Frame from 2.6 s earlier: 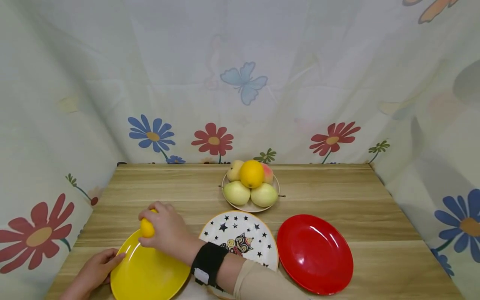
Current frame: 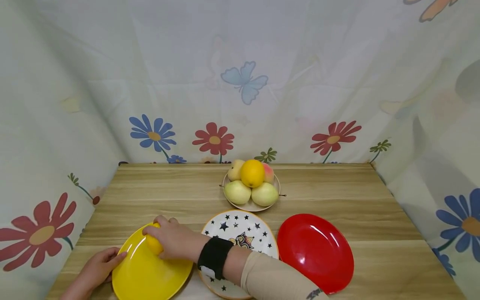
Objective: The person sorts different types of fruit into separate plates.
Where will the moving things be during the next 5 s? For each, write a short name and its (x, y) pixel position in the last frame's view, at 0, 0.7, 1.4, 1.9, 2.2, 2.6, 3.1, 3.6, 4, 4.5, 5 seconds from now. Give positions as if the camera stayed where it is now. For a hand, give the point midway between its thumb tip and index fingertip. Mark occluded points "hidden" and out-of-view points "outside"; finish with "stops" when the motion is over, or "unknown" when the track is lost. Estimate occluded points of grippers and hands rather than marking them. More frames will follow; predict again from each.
right hand: (156, 243) (151, 242) (173, 207) (199, 181) (210, 172) (226, 163) (237, 159) (237, 163) (238, 167) (243, 171) (243, 171)

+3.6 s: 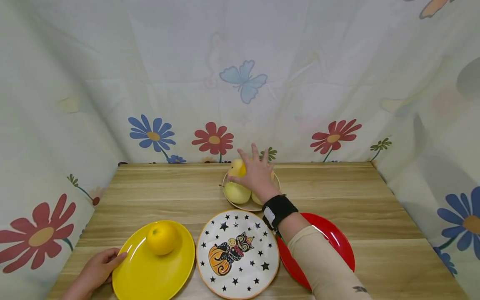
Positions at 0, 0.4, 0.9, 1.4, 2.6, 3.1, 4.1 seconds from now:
orange: (252, 173) (252, 173) (252, 173) (252, 173) (250, 171) (237, 169) (186, 188)
right hand: (237, 163) (238, 166) (243, 170) (243, 171) (240, 170) (228, 169) (178, 192)

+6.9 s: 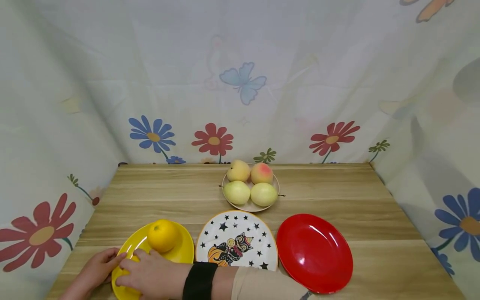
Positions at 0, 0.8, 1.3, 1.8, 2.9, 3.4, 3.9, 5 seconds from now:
left hand: (136, 249) (136, 249) (135, 249) (135, 249) (136, 250) (136, 249) (136, 249) (122, 234)
right hand: (133, 290) (135, 284) (132, 288) (133, 285) (202, 202) (234, 187) (250, 186) (255, 190)

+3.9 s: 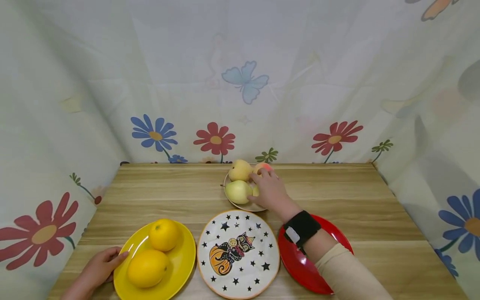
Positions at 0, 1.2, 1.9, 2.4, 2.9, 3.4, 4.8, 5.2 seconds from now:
left hand: (138, 249) (124, 234) (201, 211) (213, 221) stops

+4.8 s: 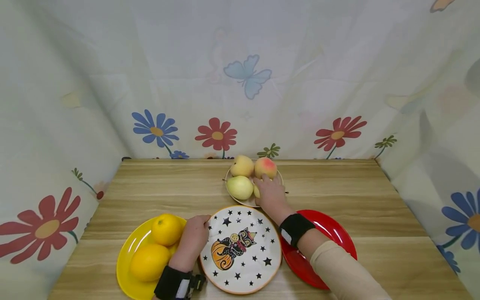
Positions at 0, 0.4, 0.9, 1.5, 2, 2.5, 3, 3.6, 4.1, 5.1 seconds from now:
pale green pear: (266, 189) (267, 189) (267, 188) (260, 190) (246, 198) (230, 219) (232, 223) (232, 223) (233, 224) (236, 227)
right hand: (257, 187) (258, 187) (260, 187) (253, 189) (239, 199) (224, 220) (223, 225) (223, 226) (224, 225) (221, 205)

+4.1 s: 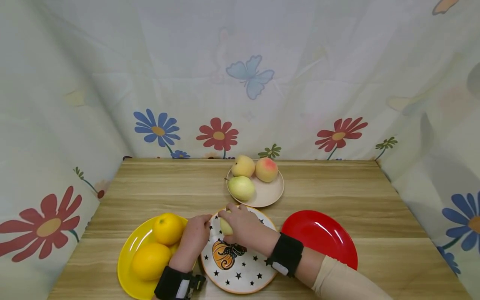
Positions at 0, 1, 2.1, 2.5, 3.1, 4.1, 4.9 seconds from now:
right hand: (225, 224) (222, 204) (232, 181) stops

